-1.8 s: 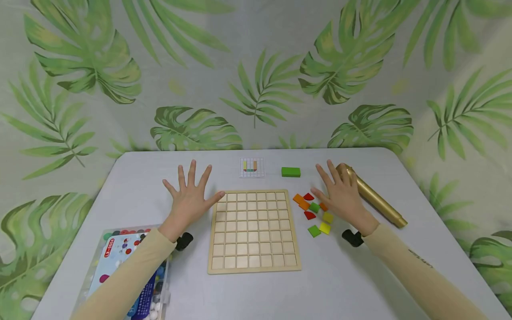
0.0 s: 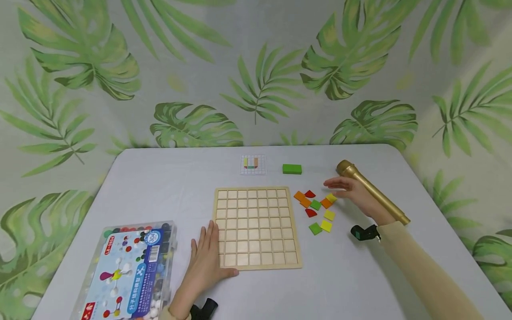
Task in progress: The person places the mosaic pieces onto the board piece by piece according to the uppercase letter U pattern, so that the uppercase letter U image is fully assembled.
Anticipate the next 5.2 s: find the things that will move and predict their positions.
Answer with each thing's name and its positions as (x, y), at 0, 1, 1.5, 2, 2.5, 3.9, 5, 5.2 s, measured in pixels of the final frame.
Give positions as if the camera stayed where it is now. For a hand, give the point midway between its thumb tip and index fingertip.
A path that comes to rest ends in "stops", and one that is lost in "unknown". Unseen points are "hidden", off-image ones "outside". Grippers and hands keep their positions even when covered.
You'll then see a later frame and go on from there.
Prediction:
yellow square tile: (331, 197) (332, 198) (332, 195) (288, 194) (241, 200) (234, 203) stops
right hand: (331, 187) (333, 197) (334, 193) (291, 190) (244, 196) (243, 198) (239, 200) (245, 194)

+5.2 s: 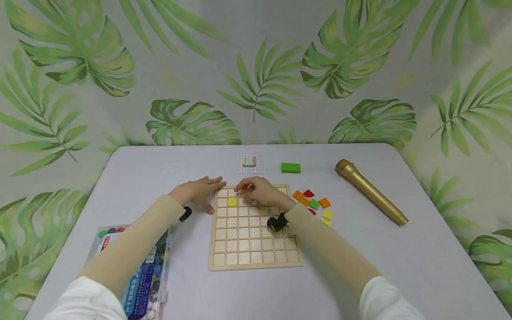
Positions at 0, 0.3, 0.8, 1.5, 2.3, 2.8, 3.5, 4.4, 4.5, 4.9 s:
yellow square tile: (327, 214) (327, 214) (327, 214) (331, 217) (286, 197) (240, 201) (232, 211) stops
right hand: (243, 194) (282, 182) (330, 204) (330, 215) (288, 194) (244, 198) (235, 208) (304, 185) (315, 184) (328, 194)

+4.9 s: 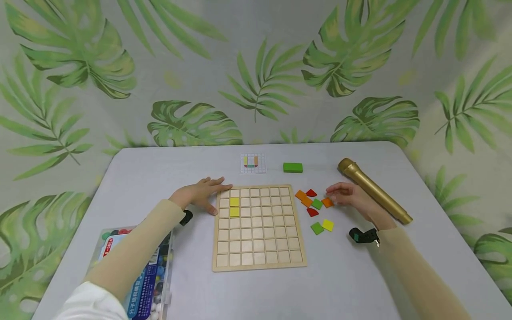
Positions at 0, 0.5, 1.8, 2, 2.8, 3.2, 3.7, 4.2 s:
yellow square tile: (328, 225) (328, 225) (327, 223) (328, 223) (268, 210) (238, 217) (234, 222) (234, 222)
right hand: (331, 194) (326, 198) (328, 221) (330, 220) (271, 206) (242, 212) (239, 217) (239, 218)

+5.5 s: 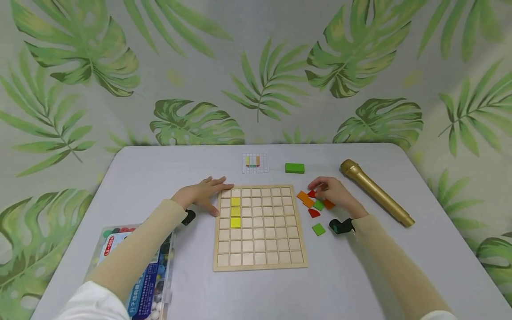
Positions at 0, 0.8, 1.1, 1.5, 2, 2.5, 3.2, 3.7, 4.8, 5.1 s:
red quarter-circle tile: (312, 194) (294, 198) (267, 211) (236, 232) stops
green square tile: (318, 205) (318, 205) (318, 205) (318, 205) (318, 205) (318, 205) (318, 205) (318, 205) (308, 209) (282, 222)
right hand: (315, 191) (297, 194) (271, 207) (242, 226) (240, 231) (242, 229) (308, 190) (324, 198) (310, 204) (284, 217)

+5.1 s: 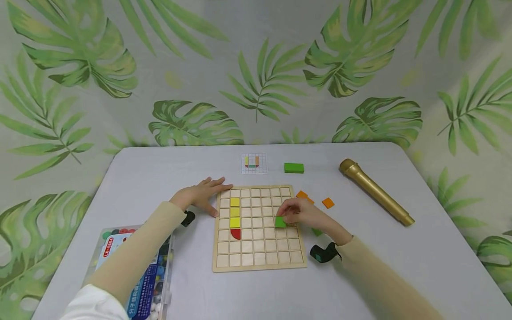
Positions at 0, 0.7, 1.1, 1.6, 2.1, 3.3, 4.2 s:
green square tile: (281, 222) (247, 233) stops
green square tile: (318, 231) (318, 231) (318, 231) (318, 231) (318, 231) (290, 226) (257, 232)
right hand: (283, 217) (251, 228) (253, 226) (295, 211) (322, 219) (290, 221) (260, 228)

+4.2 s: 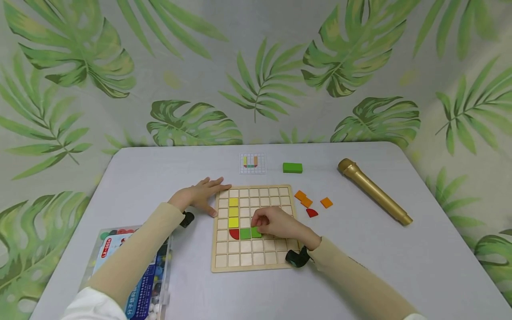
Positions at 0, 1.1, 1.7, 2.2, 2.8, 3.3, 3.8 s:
red quarter-circle tile: (312, 212) (312, 212) (312, 212) (311, 212) (302, 215) (268, 232) (267, 232)
right hand: (258, 228) (267, 219) (313, 200) (313, 210) (304, 210) (273, 225) (272, 228)

